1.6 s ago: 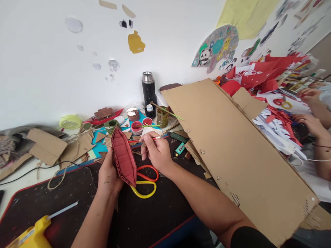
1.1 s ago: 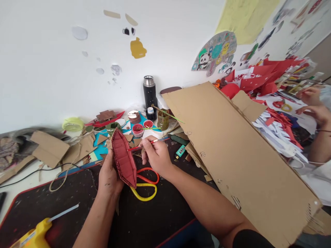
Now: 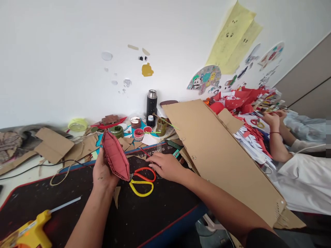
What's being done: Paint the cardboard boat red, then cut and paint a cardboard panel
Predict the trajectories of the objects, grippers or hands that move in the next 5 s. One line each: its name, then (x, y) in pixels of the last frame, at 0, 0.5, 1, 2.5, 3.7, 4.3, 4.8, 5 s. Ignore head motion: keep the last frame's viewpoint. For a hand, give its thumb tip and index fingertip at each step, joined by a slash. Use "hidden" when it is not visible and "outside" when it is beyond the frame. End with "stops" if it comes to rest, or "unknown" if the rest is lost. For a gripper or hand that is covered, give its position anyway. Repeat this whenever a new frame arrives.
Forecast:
red cardboard boat: (115, 156) (120, 154) (120, 149) (124, 150) (114, 149) stops
left hand: (102, 147)/(112, 144) (105, 146)/(115, 142) (104, 145)/(109, 141) (53, 159)/(57, 157) (68, 157)/(66, 155) (74, 154)/(70, 153) (113, 159)/(111, 134) (107, 158)/(115, 133)
right hand: (150, 164)/(145, 162) (147, 166)/(145, 161) (132, 177)/(135, 160) (133, 157)/(133, 151) (123, 159)/(127, 148) (144, 182)/(143, 179) (145, 183)/(143, 182) (146, 183)/(144, 183)

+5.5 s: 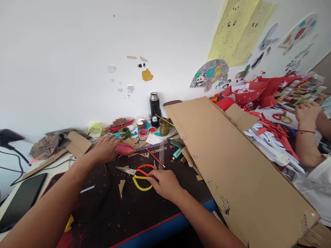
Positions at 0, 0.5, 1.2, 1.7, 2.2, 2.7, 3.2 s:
red cardboard boat: (123, 149) (124, 149) (90, 159) (94, 163) (91, 165) (87, 168) (87, 168)
left hand: (116, 154)/(125, 138) (116, 153)/(125, 141) (82, 166)/(86, 155) (86, 170)/(92, 159) unknown

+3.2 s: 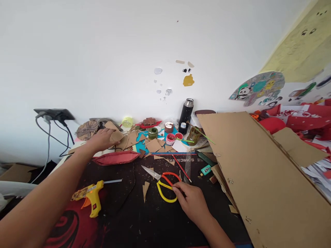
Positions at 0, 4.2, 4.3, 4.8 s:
cardboard piece with long strip: (114, 133) (123, 133) (123, 133) (100, 132)
small rectangular cardboard piece: (128, 141) (131, 133) (131, 132) (123, 134)
left hand: (118, 140)/(114, 131) (130, 137)/(130, 136) (129, 133)/(128, 134) (121, 126)/(118, 121)

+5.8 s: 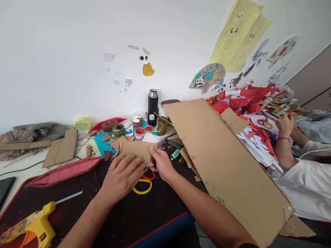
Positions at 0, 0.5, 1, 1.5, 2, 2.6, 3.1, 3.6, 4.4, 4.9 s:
red pencil: hidden hidden hidden (156, 163) (153, 160) (152, 158) (152, 157) (152, 157) hidden hidden
cardboard piece with long strip: (62, 149) (62, 149) (62, 149) (62, 149) (62, 149) (56, 147) (40, 146) (63, 139) (140, 160) (140, 158)
small rectangular cardboard piece: (137, 152) (138, 156) (139, 158) (95, 138) (85, 144) (91, 146) stops
left hand: (139, 168)/(146, 163) (127, 153)/(129, 156) (129, 156)/(129, 162) (83, 137)/(85, 139) (74, 134)/(66, 136) (67, 149)/(43, 152) (40, 144)/(29, 147) (59, 138)/(53, 136) (133, 155)/(133, 152) (127, 161)/(127, 161)
right hand: (149, 145)/(150, 156) (150, 149)/(152, 158) (152, 150)/(152, 159) (151, 150)/(148, 161) (148, 153)/(147, 162) (145, 155)/(146, 164) (142, 158)/(144, 167) (142, 159)/(144, 167) (149, 152)/(153, 162) (151, 152)/(153, 162)

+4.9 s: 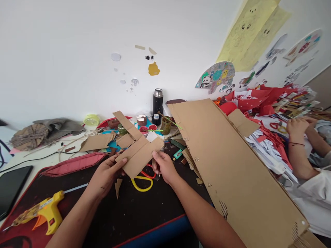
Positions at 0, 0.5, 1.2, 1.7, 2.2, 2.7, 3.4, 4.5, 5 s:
cardboard piece with long strip: (140, 156) (139, 156) (137, 153) (138, 153) (128, 151) (136, 159) (138, 160) (52, 127) (78, 130)
left hand: (129, 158)/(129, 158) (132, 160)/(130, 159) (133, 158)/(131, 158) (131, 157)/(127, 161) (116, 147)/(121, 151) (126, 152)/(127, 157) (127, 150)/(131, 152) (46, 135)/(30, 138) unknown
right hand: (153, 150)/(155, 161) (154, 152)/(152, 159) (155, 150)/(155, 157) (155, 150)/(157, 158) (157, 149)/(154, 159) (150, 153)/(151, 158) (151, 153)/(150, 160) (154, 150)/(146, 159) (148, 153)/(144, 162)

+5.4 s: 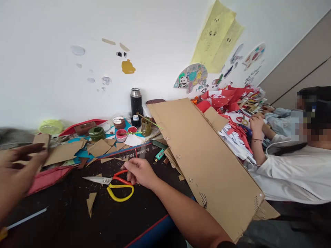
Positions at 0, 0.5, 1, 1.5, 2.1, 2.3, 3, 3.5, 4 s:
red pencil: (135, 167) (142, 171) (150, 177) stops
large cardboard sheet: (204, 155) (204, 155) (211, 159) (211, 152) (219, 144) (218, 142) (225, 139) (221, 140) (217, 136)
creased cardboard piece with red patch: hidden hidden hidden (182, 161) (191, 151) (189, 150) (194, 147) (192, 146) (191, 140)
right hand: (121, 161)/(122, 169) (149, 191)/(147, 203) (180, 180)/(170, 189) (210, 183)/(187, 176) (237, 152)/(215, 160) (234, 148)/(213, 160) (227, 130)/(225, 144) (222, 131)/(222, 145) (218, 132)/(219, 145)

